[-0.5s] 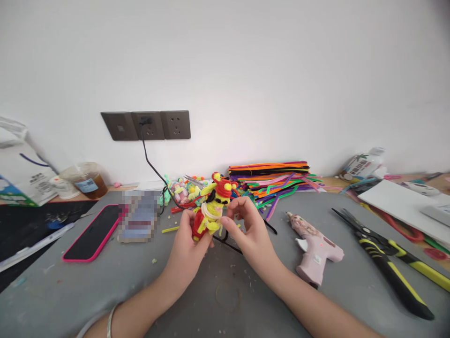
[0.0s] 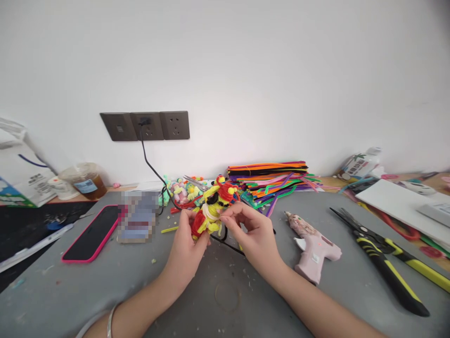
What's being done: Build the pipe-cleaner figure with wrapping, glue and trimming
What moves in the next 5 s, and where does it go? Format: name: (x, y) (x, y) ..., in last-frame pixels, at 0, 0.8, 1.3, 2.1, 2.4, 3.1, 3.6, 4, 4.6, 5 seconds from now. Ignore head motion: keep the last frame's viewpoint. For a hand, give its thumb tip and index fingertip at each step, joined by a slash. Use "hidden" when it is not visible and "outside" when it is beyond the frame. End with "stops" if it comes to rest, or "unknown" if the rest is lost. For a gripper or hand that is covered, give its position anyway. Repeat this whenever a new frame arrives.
red and yellow pipe-cleaner figure: (213, 208) (198, 199) (212, 206) (237, 195) (235, 198) (257, 184) (233, 211) (220, 206) (213, 214) (213, 215)
pink hot glue gun: (314, 243) (314, 243) (314, 243) (314, 243) (314, 243) (314, 243) (314, 243) (314, 243) (329, 245) (371, 206)
left hand: (211, 227)/(200, 222) (210, 218)/(202, 218) (221, 225)/(209, 214) (220, 220)/(217, 229) (223, 224)/(212, 238) (229, 246)/(218, 261) (230, 245)/(213, 215) (221, 228)/(221, 217) (216, 235)/(221, 228) (221, 225)/(224, 229)
right hand: (223, 215)/(224, 222) (264, 179)/(267, 196) (215, 228)/(210, 213) (233, 203)/(226, 195) (228, 209)/(221, 199) (254, 184)/(246, 183) (211, 229)/(220, 207) (261, 215)/(255, 205) (303, 261)/(299, 263) (331, 246)/(321, 232)

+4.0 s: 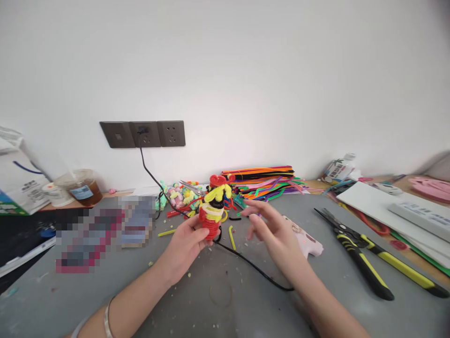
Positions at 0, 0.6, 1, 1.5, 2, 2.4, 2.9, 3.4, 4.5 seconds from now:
red and yellow pipe-cleaner figure: (214, 208) (207, 216) (207, 216) (205, 213) (205, 214) (206, 215) stops
pink hot glue gun: (307, 240) (310, 241) (334, 204) (260, 189) (266, 205) (259, 207) (258, 215) (254, 217) (255, 218)
left hand: (215, 228)/(215, 219) (210, 235)/(215, 229) (215, 224)/(218, 229) (212, 221)/(214, 227) (212, 222)/(212, 230) (213, 223)/(212, 231) (216, 225)/(213, 238) stops
right hand: (250, 215)/(245, 206) (289, 257)/(287, 260) (308, 240)/(301, 229) (268, 211)/(260, 218) (271, 222)/(262, 237) (262, 229)/(258, 243) (253, 228)/(255, 244) (249, 229)/(249, 243) (249, 231)/(243, 238)

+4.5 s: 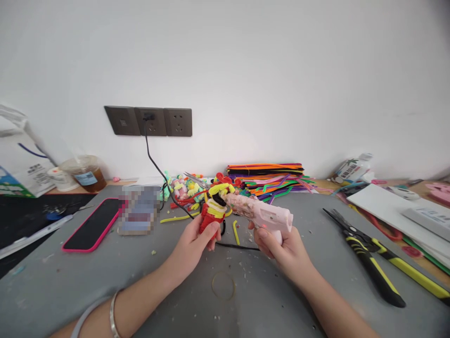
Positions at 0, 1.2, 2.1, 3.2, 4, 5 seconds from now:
red and yellow pipe-cleaner figure: (214, 209) (213, 207) (215, 208) (212, 207) (212, 206) (204, 199)
pink hot glue gun: (266, 214) (270, 213) (271, 213) (268, 215) (257, 225) (336, 230)
left hand: (221, 219)/(216, 230) (220, 218)/(216, 231) (221, 220)/(216, 228) (215, 216)/(215, 230) (213, 215)/(214, 227) (205, 210)/(208, 219)
right hand: (257, 227)/(248, 233) (261, 224)/(257, 233) (262, 223)/(258, 234) (258, 226)/(261, 241) (251, 233)/(244, 226) (318, 220)/(305, 238)

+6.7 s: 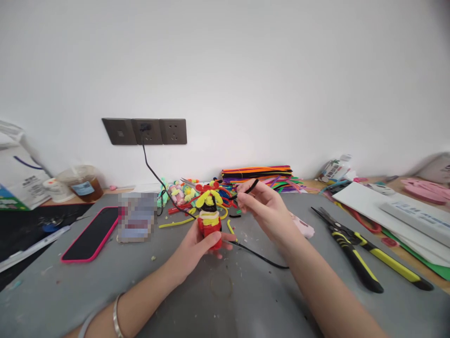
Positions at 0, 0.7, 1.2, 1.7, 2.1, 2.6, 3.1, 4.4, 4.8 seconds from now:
red and yellow pipe-cleaner figure: (210, 219) (215, 223) (212, 224) (194, 216) (197, 215) (199, 217) (200, 215) (218, 222) (220, 225)
longer black pipe-cleaner piece: (251, 188) (258, 193) (248, 202) (243, 213) (248, 225) hidden hidden hidden hidden
short black pipe-cleaner piece: (220, 229) (220, 229) (220, 229) (220, 229) (220, 229) (221, 230) (226, 210) (227, 212) (222, 218)
left hand: (224, 229)/(219, 224) (214, 228)/(219, 223) (208, 219)/(216, 223) (192, 204)/(202, 220) (196, 206)/(204, 216) (196, 208)/(204, 218) (199, 208)/(206, 214) (218, 224)/(217, 216) (221, 227)/(221, 220)
right hand: (237, 193)/(241, 197) (248, 193)/(250, 194) (241, 199)/(247, 206) (249, 206)/(251, 210) (243, 204)/(243, 209) (225, 226)/(218, 229) (229, 213)/(227, 214) (231, 211)/(235, 217) (228, 217)/(229, 227)

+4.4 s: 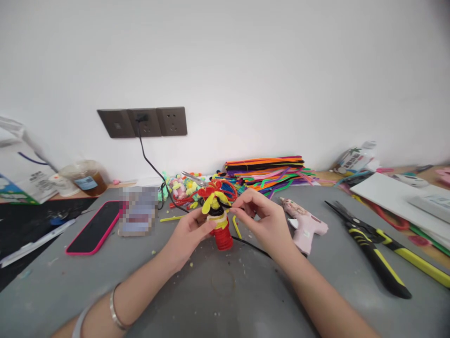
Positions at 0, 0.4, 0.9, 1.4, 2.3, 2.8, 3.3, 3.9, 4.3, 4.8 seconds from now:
short black pipe-cleaner piece: (227, 207) (222, 215) (221, 216) (222, 217) (225, 216) (225, 217) (225, 211) (218, 210) stops
left hand: (219, 220)/(218, 210) (222, 223)/(222, 215) (224, 228)/(222, 216) (225, 229)/(221, 219) (222, 224)/(227, 224) (223, 224)/(230, 224) (217, 220)/(218, 209) (216, 216)/(214, 207) (216, 218)/(211, 209) (216, 219)/(210, 208)
right hand: (233, 206)/(237, 212) (229, 212)/(230, 223) (229, 213)/(230, 226) (230, 216)/(231, 229) (233, 214)/(229, 221) (234, 217)/(228, 222) (234, 210)/(237, 207) (237, 204)/(240, 209) (229, 208)/(235, 213) (229, 210)/(232, 210)

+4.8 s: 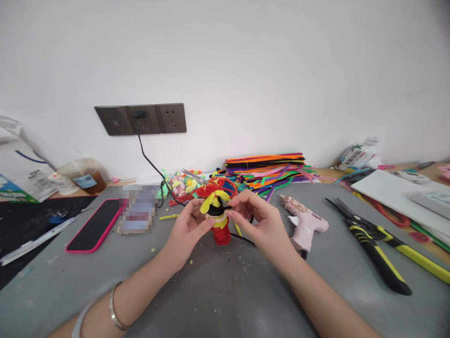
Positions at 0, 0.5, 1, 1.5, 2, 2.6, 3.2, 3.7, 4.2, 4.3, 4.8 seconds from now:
red and yellow pipe-cleaner figure: (219, 216) (217, 218) (212, 223) (212, 225) (213, 226) (217, 218) (218, 220) (214, 226) (212, 229) stops
short black pipe-cleaner piece: (219, 207) (219, 207) (221, 211) (223, 215) (224, 217) (217, 206) (219, 211) (219, 215) (221, 219) stops
left hand: (216, 217)/(209, 205) (214, 213)/(214, 205) (210, 208)/(212, 208) (212, 211)/(216, 216) (214, 214)/(216, 217) (216, 215)/(215, 204) (216, 215)/(223, 210) (220, 218)/(214, 214) (220, 220)/(212, 219) (221, 221)/(213, 222) (220, 222)/(211, 229)
right hand: (229, 208)/(231, 208) (233, 206)/(236, 213) (235, 210)/(232, 216) (236, 213)/(235, 221) (236, 215)/(237, 223) (236, 203)/(239, 205) (232, 208)/(233, 216) (229, 214)/(230, 222) (232, 215)/(232, 223) stops

